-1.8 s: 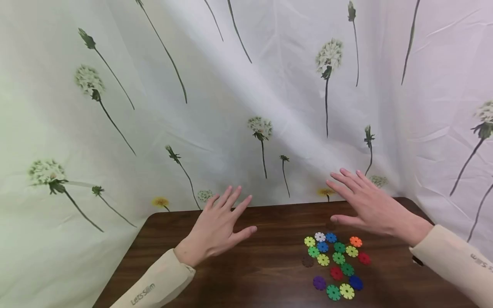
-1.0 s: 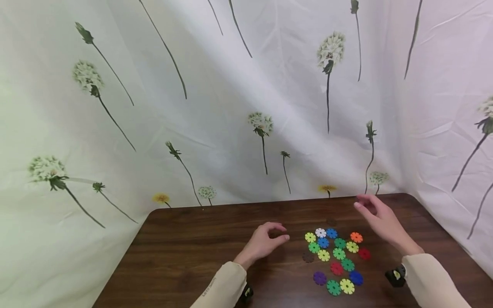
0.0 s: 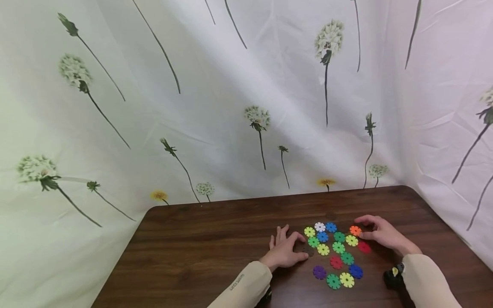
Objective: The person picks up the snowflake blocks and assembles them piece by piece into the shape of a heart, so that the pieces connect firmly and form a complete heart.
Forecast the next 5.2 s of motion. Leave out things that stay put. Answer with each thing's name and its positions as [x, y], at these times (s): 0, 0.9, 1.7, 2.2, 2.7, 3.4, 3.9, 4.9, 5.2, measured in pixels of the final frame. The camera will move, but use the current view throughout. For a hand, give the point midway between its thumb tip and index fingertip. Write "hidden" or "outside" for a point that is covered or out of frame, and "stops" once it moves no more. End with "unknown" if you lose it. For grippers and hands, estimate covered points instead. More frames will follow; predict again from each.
brown snowflake block: [307, 251] [307, 251] [300, 247] [288, 237] [268, 221] [263, 210] [270, 210] stops
orange snowflake block: [355, 231] [356, 230] [358, 228] [360, 225] [350, 214] [321, 201] [306, 202] [287, 208] [284, 209]
left hand: [295, 250] [295, 251] [289, 253] [279, 240] [261, 223] [256, 211] [262, 213] [268, 215] [268, 214]
right hand: [346, 229] [347, 230] [349, 228] [351, 225] [342, 211] [314, 199] [299, 203] [281, 208] [279, 209]

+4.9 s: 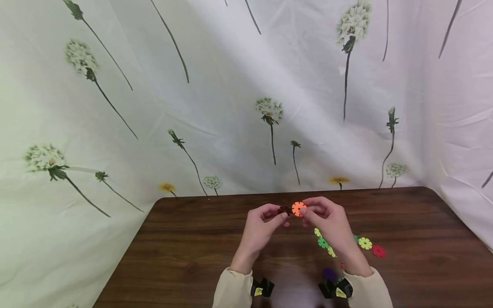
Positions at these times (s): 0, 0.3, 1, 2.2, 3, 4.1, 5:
brown snowflake block: [284, 210] [284, 210] [284, 212] [282, 208] [273, 204] [265, 209] [272, 211]
orange snowflake block: [299, 209] [296, 210] [296, 210] [292, 208] [283, 205] [276, 211] [282, 215]
left hand: [277, 213] [278, 213] [278, 215] [274, 209] [267, 206] [257, 212] [264, 214]
right hand: [291, 206] [289, 208] [287, 210] [284, 208] [323, 198] [369, 233] [366, 249]

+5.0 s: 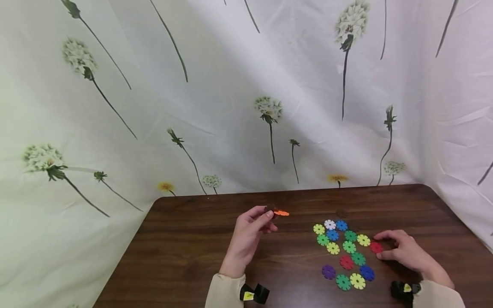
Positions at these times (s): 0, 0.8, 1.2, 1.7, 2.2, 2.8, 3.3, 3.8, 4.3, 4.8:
brown snowflake block: [271, 210] [272, 210] [275, 212] [277, 213] [281, 215] [287, 218] [291, 220] [292, 221] stops
orange snowflake block: [281, 213] [282, 217] [283, 220] [282, 223] [285, 225] [289, 229] [291, 232] [292, 234] stops
red snowflake block: [376, 246] [380, 245] [382, 238] [372, 221] [344, 212] [319, 214] [305, 219] [304, 220] [302, 220] [301, 224]
left hand: [264, 212] [266, 211] [266, 213] [267, 212] [270, 214] [275, 217] [279, 219] stops
right hand: [365, 246] [370, 245] [371, 236] [364, 219] [335, 210] [311, 214] [298, 220] [295, 221] [293, 221] [292, 225]

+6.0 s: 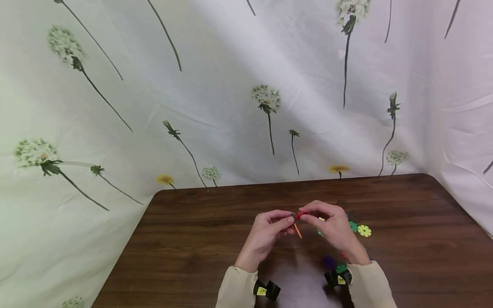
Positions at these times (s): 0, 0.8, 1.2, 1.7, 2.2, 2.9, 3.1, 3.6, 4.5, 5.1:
brown snowflake block: [293, 217] [290, 218] [283, 210] [279, 208] [280, 208] [279, 207] [279, 208] [279, 208] [283, 208] [284, 210]
orange snowflake block: [297, 230] [299, 221] [293, 211] [289, 206] [289, 205] [289, 205] [289, 205] [289, 206] [294, 208] [295, 209]
red snowflake block: [301, 215] [290, 208] [280, 202] [276, 200] [275, 199] [275, 200] [275, 199] [275, 201] [280, 201] [281, 201]
yellow snowflake block: [364, 230] [364, 230] [364, 230] [364, 230] [364, 230] [368, 229] [369, 227] [369, 211] [324, 204] [310, 208]
left hand: [284, 218] [280, 219] [273, 213] [271, 209] [271, 208] [272, 209] [272, 209] [273, 210] [277, 210] [277, 211]
right hand: [291, 214] [305, 200] [346, 198] [355, 225] [353, 231] [358, 230] [361, 226] [361, 209] [318, 203] [303, 206]

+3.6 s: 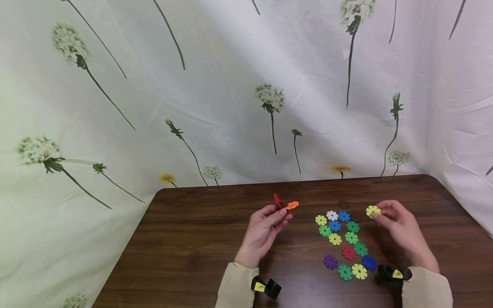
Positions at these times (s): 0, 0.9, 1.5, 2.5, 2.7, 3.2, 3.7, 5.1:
red snowflake block: [277, 200] [282, 200] [284, 201] [284, 201] [283, 202] [283, 204] [283, 202] [281, 211]
yellow snowflake block: [373, 211] [329, 203] [315, 207] [310, 206] [309, 207] [308, 207] stops
left hand: [276, 209] [279, 210] [280, 210] [281, 210] [280, 211] [281, 212] [280, 211] [287, 214]
right hand: [363, 209] [320, 202] [306, 205] [300, 206] [299, 207] stops

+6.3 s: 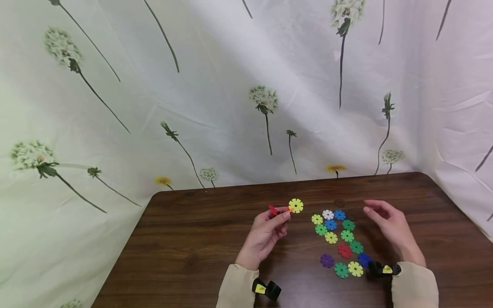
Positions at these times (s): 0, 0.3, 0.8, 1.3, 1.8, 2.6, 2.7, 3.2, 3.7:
brown snowflake block: [351, 214] [351, 214] [351, 214] [355, 215] [359, 216] [354, 198] [349, 196] [317, 203] [304, 207]
right hand: [355, 205] [347, 213] [341, 216] [342, 218] [347, 217] [342, 197] [339, 197] [309, 203] [294, 209]

